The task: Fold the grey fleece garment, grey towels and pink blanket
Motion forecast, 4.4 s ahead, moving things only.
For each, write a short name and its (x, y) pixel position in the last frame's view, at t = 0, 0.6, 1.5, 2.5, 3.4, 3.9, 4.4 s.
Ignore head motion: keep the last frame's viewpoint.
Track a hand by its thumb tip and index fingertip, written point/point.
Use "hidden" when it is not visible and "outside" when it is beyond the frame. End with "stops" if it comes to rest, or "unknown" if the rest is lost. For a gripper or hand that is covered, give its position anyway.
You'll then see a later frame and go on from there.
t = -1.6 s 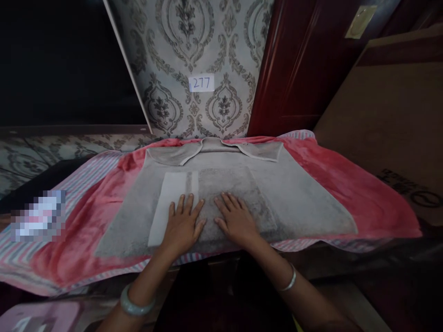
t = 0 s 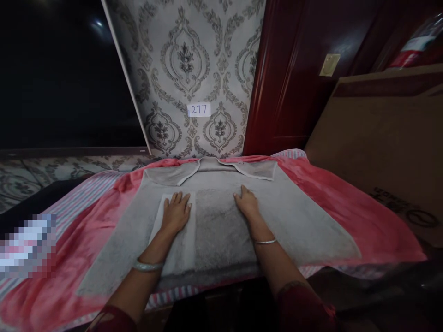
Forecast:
left hand: (189, 204)/(189, 195) (193, 209)/(193, 196) (181, 242)/(182, 225) (165, 233)/(159, 218) (192, 202)/(190, 193) (174, 200)/(169, 194) (169, 194)/(166, 188)
right hand: (237, 194)/(243, 186) (221, 200)/(219, 187) (228, 236)/(227, 217) (274, 245)/(269, 226) (208, 205)/(209, 194) (234, 199)/(240, 190) (237, 198)/(243, 190)

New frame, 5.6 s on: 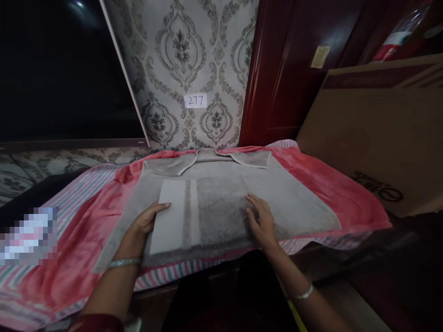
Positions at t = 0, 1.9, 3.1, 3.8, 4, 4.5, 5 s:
small grey towel with white stripes: (204, 212) (206, 225) outside outside outside stops
left hand: (172, 207)/(174, 202) (205, 185)/(198, 190) outside outside outside outside (259, 209)/(263, 195)
right hand: (246, 206)/(243, 194) (242, 238)/(232, 233) unknown

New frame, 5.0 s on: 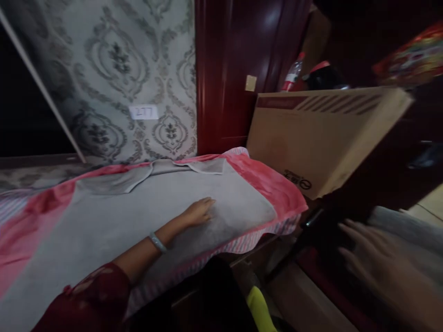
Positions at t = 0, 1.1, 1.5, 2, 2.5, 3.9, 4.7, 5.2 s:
large grey fleece towel: (152, 214) (152, 214) (158, 218) (148, 230) (165, 230) (170, 204) (171, 199) (171, 199)
left hand: (211, 217)/(216, 202) (33, 270)/(22, 267) (30, 267)/(29, 275) outside outside (108, 178)/(93, 178) (101, 181)/(95, 177) (130, 183)/(129, 174)

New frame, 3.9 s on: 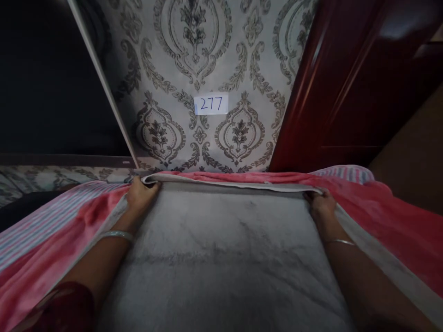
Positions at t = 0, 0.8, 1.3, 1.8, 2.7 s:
large grey fleece towel: (228, 251) (228, 234) stops
left hand: (159, 184)/(146, 181) (153, 186)/(149, 178) (180, 194)/(181, 181) (208, 214)/(212, 197) (179, 190)/(176, 180)
right hand: (310, 186)/(316, 186) (292, 193)/(293, 185) (280, 192)/(282, 182) (241, 207)/(236, 193) (290, 192)/(294, 185)

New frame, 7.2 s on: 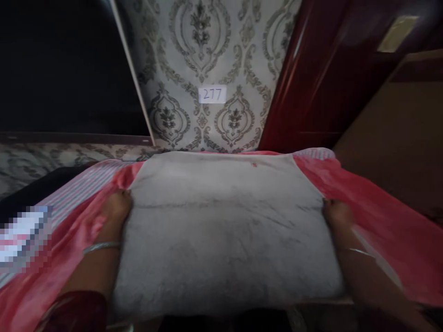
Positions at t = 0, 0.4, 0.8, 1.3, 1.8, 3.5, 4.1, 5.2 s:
left hand: (131, 191)/(129, 196) (127, 190)/(125, 190) (168, 193)/(168, 184) (179, 188)/(177, 178) (170, 174)/(166, 165) (119, 214)/(114, 209) (113, 213)/(109, 216) (112, 217)/(111, 219)
right hand: (326, 199)/(328, 205) (328, 201)/(328, 204) (267, 200)/(264, 190) (255, 192)/(257, 183) (270, 185)/(270, 177) (351, 227)/(352, 229) (363, 227)/(359, 230) unknown

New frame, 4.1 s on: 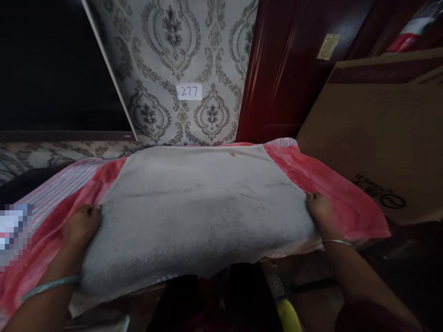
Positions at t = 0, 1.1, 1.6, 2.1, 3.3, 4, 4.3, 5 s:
left hand: (101, 204)/(96, 209) (99, 208)/(98, 212) (100, 205)/(99, 211) (110, 189)/(108, 195) (188, 192)/(191, 188) (183, 193)/(185, 193) (182, 190)/(184, 193) (180, 186)/(184, 189)

